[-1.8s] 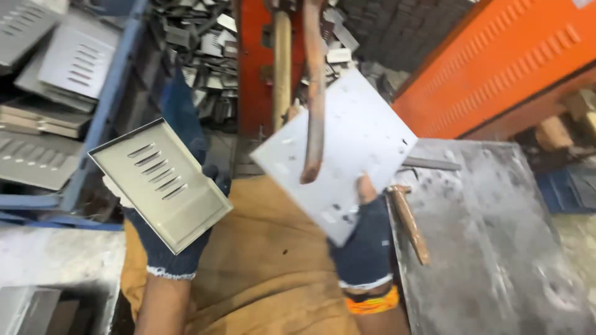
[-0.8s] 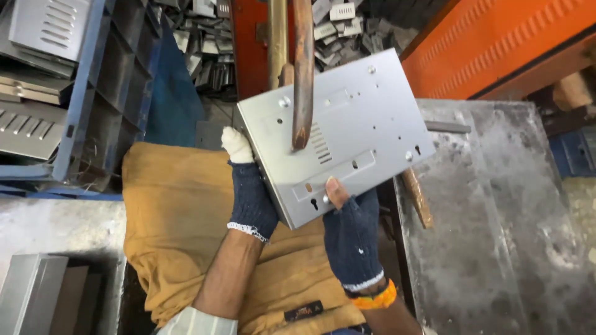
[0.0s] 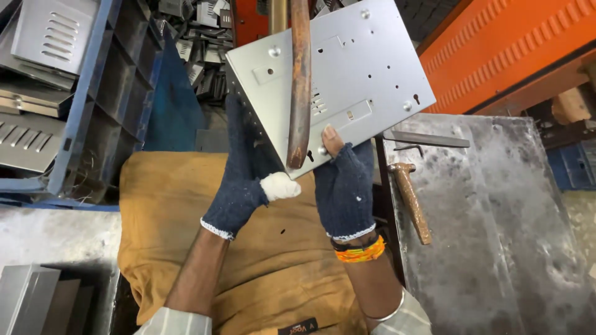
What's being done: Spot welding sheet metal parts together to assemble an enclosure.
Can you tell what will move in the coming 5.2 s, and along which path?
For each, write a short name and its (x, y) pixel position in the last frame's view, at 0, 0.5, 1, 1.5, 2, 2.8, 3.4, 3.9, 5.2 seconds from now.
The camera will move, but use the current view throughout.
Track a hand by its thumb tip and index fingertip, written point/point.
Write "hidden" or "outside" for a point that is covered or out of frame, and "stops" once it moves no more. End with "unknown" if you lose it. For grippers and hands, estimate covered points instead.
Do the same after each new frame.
perforated sheet metal enclosure body: (331, 84) (324, 78) (331, 79) (332, 98) (313, 115) (309, 106) (305, 101) (303, 109) (330, 90)
louvered metal end panel: (253, 126) (252, 118) (255, 123) (260, 161) (298, 197) (302, 193) (298, 190) (298, 190) (315, 179)
left hand: (299, 191)/(235, 91) (297, 182)/(232, 91) (301, 186)/(236, 98) (240, 136)/(236, 111) (243, 161)/(256, 146) (250, 160)/(256, 150) (242, 162)/(251, 148) (237, 166)/(247, 141) (263, 168)/(270, 148)
right hand: (331, 137)/(336, 120) (325, 129)/(326, 115) (327, 129)/(334, 117) (340, 147)/(348, 111) (352, 132)/(341, 111) (449, 165)/(470, 99) (416, 123)/(442, 81) (347, 121)/(329, 99) (368, 116)/(356, 90)

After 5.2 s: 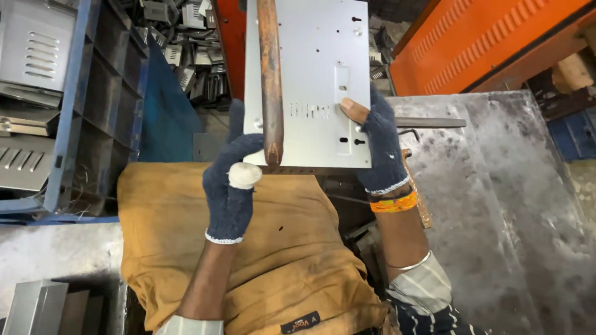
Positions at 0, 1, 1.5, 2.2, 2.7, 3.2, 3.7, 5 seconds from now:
perforated sheet metal enclosure body: (309, 82) (307, 88) (313, 77) (288, 78) (255, 86) (298, 101) (327, 134) (353, 110)
louvered metal end panel: (303, 171) (303, 177) (316, 166) hidden hidden (292, 178) (249, 157) (249, 141)
left hand: (250, 164)/(257, 144) (248, 170)/(256, 154) (295, 177)/(267, 130) (270, 179)/(233, 134) (220, 179)/(197, 145) (256, 168)/(215, 143) (269, 160)/(234, 108) (265, 168)/(239, 101)
right hand: (347, 104)/(336, 80) (343, 112)/(335, 84) (357, 91)/(344, 73) (331, 94)/(320, 67) (304, 104)/(300, 76) (336, 114)/(324, 98) (290, 122)/(306, 141) (289, 135)/(305, 140)

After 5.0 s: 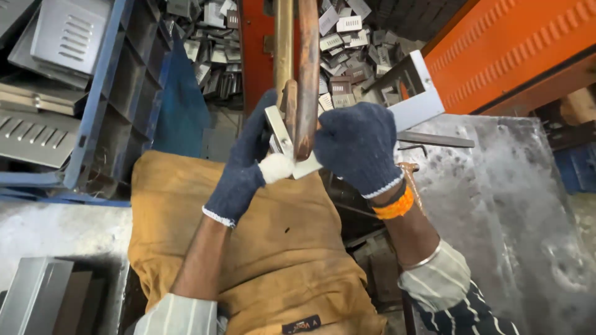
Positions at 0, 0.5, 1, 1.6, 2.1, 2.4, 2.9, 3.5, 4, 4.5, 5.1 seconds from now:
perforated sheet metal enclosure body: (382, 116) (384, 128) (310, 220) (210, 118) (214, 118) (223, 122) (227, 96) (220, 134) (307, 224) (507, 176) (484, 179)
louvered metal end panel: (277, 138) (283, 155) (298, 148) (316, 139) (318, 136) (320, 141) (319, 146) (316, 152) (391, 210) (450, 183) (442, 192)
perforated sheet metal enclosure body: (39, 296) (39, 296) (39, 296) (39, 296) (39, 296) (39, 296) (39, 296) (39, 296) hidden hidden (12, 330)
left hand: (291, 165)/(271, 99) (272, 138)/(276, 109) (234, 204)/(231, 201) (270, 118)/(246, 117) (274, 113)/(253, 112) (279, 117)/(261, 109) (288, 94)/(263, 94) (281, 124)/(254, 126) (365, 206)/(337, 215) (425, 250)/(428, 232) (130, 236)/(98, 224)
right hand: (317, 135)/(332, 142) (322, 146)/(331, 146) (367, 185)/(360, 180) (302, 165)/(324, 103) (305, 167)/(317, 114) (305, 164)/(321, 112) (327, 123)/(330, 85) (309, 167)/(333, 113) (411, 187)/(374, 178) (472, 175)/(480, 172) (250, 214)/(245, 212)

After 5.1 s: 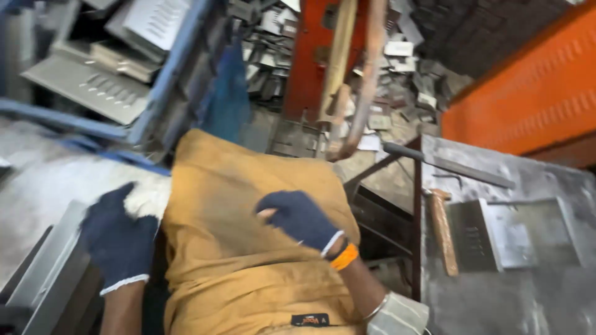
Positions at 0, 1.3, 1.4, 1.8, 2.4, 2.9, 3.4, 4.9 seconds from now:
perforated sheet metal enclosure body: (47, 270) (265, 173) (269, 169) (275, 175) (413, 177) (372, 142) (373, 158) (381, 97)
louvered metal end panel: (156, 19) (168, 27) (167, 29) (117, 40) (243, 184) (254, 169) (294, 192) (310, 120)
left hand: (159, 211)/(136, 195) (159, 40)/(136, 20) (157, 33)/(135, 24) (122, 59)/(117, 42) (233, 180)/(266, 184) (246, 171)/(263, 168) (266, 163)/(297, 183) (334, 184)/(296, 88)
right hand: (270, 215)/(266, 212) (292, 205)/(296, 181) (295, 206)/(301, 181) (303, 208)/(308, 185) (413, 210)/(426, 207) (396, 175)/(381, 154) (366, 199)/(373, 179) (366, 148)/(367, 131)

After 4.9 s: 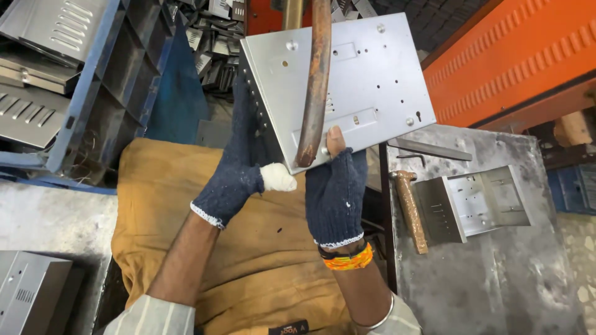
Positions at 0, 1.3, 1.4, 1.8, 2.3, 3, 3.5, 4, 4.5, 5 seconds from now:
perforated sheet metal enclosure body: (337, 91) (326, 128) (328, 127) (333, 122) (342, 110) (348, 107) (343, 101) (342, 101) (343, 88) (318, 90)
louvered metal end panel: (261, 116) (270, 200) (277, 197) (299, 196) (315, 193) (320, 198) (324, 193) (325, 190) hidden hidden
left hand: (295, 188)/(241, 78) (200, 106)/(217, 100) (206, 122)/(225, 108) (251, 162)/(268, 122) (272, 162)/(279, 144) (265, 167)/(281, 142) (266, 163)/(274, 144) (267, 176)/(276, 150) (310, 186)/(291, 143) (289, 181)/(252, 128)
right hand: (328, 143)/(327, 123) (351, 171)/(344, 146) (359, 167)/(346, 140) (365, 146)/(348, 134) (370, 140)/(361, 121) (377, 142)/(370, 127) (370, 135)/(365, 114) (371, 129)/(361, 110) (381, 109)/(370, 95) (355, 109)/(350, 87)

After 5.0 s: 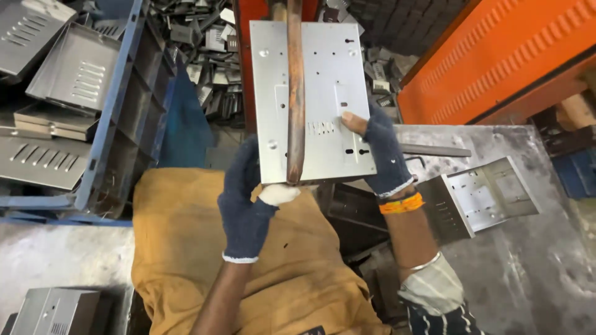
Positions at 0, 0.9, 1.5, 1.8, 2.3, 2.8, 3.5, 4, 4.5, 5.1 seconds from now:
perforated sheet metal enclosure body: (312, 102) (263, 113) (314, 153) (311, 175) (315, 186) (315, 191) (334, 167) (334, 170) (328, 175) (322, 191)
louvered metal end panel: hidden hidden (270, 194) (261, 196) (264, 200) (267, 204) (286, 195) (287, 196) (270, 183) (274, 184)
copper-colored hammer: (410, 209) (410, 209) (410, 209) (424, 206) (376, 206) (382, 218) (385, 262) (383, 257) (415, 194) (440, 219)
left hand: (296, 187)/(257, 143) (223, 187)/(205, 156) (266, 175)/(261, 170) (253, 166)/(252, 169) (258, 158)/(258, 178) (262, 158)/(263, 176) (242, 152)/(270, 171) (248, 149)/(275, 167) (253, 143)/(257, 151) (263, 135)/(260, 139)
right hand: (348, 115)/(342, 96) (307, 127)/(307, 101) (333, 165)/(323, 165) (387, 190)/(405, 180) (366, 204)/(371, 191) (355, 216)/(363, 190) (373, 275)/(386, 239) (372, 260)/(382, 230) (408, 191)/(415, 169) (400, 153)/(411, 138)

